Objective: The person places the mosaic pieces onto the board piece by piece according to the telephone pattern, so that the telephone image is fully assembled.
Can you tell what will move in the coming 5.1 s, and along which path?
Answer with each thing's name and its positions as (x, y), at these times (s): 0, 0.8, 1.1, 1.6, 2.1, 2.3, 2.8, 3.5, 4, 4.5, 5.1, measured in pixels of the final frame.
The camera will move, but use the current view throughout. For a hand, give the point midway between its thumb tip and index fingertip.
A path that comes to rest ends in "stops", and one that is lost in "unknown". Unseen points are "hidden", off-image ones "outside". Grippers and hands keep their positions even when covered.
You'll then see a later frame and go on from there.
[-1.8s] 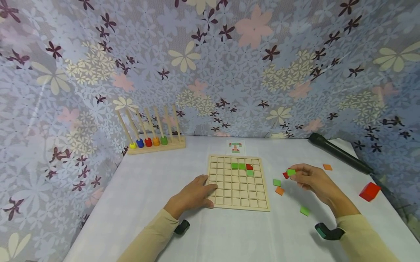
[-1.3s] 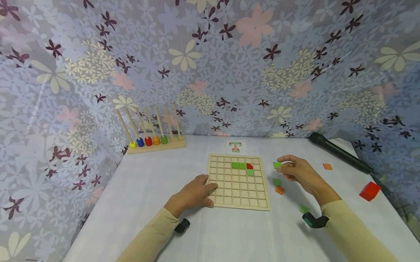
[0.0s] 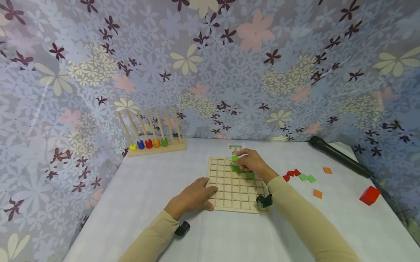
green square tile: (235, 159) (228, 167) stops
right hand: (241, 158) (233, 167) (233, 167) (256, 159) (302, 159) (308, 163) (301, 170) (299, 172) (300, 173) (299, 168) (298, 165)

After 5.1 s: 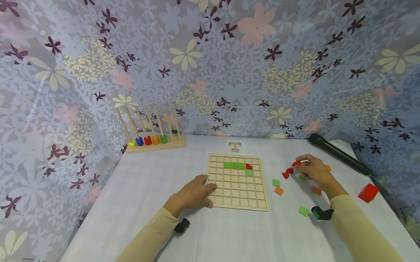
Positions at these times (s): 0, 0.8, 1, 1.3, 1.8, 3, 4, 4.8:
red quarter-circle tile: (296, 164) (286, 160) (286, 160) (281, 154) (261, 148) (221, 164) stops
right hand: (297, 163) (289, 160) (289, 159) (284, 153) (264, 147) (225, 163) (236, 163) (274, 168)

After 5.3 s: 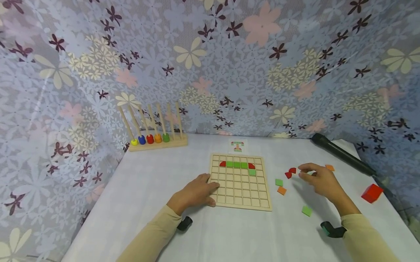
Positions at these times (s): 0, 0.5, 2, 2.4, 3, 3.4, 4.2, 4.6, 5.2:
light green square tile: (314, 176) (314, 176) (314, 176) (315, 175) (298, 157) (271, 151) (229, 159) (223, 169) (222, 170)
right hand: (300, 169) (316, 169) (318, 176) (317, 170) (301, 155) (274, 150) (235, 159) (228, 170) (248, 162)

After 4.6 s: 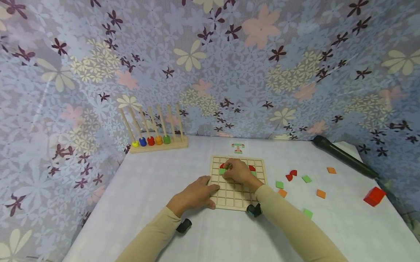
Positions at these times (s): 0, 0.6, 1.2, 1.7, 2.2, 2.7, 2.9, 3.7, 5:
orange square tile: (331, 170) (331, 170) (331, 170) (331, 170) (331, 170) (332, 171) (331, 172) hidden (314, 158)
right hand: (228, 171) (248, 164) (329, 155) (340, 162) unknown

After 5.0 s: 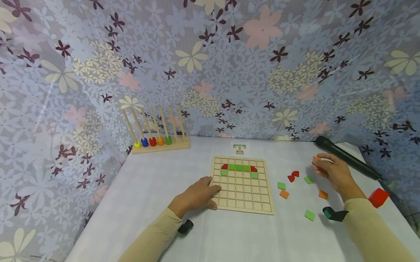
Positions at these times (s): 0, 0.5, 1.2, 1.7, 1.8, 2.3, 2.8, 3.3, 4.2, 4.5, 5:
orange square tile: (316, 159) (306, 155) (286, 155) (262, 155) (258, 155) (247, 161) (241, 171) (239, 173) stops
right hand: (318, 157) (308, 154) (289, 154) (266, 155) (262, 155) (252, 162) (245, 170) (243, 173) (277, 169) (308, 169) (346, 171)

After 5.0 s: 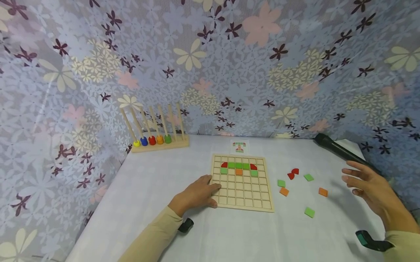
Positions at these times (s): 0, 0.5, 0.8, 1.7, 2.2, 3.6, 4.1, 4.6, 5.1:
orange square tile: (323, 191) (323, 191) (323, 191) (323, 193) (324, 194) (329, 173) (321, 169) (311, 166) (294, 161)
right hand: (346, 169) (333, 179) (331, 181) (325, 191) (325, 194) (329, 172) (322, 168) (313, 164) (297, 160)

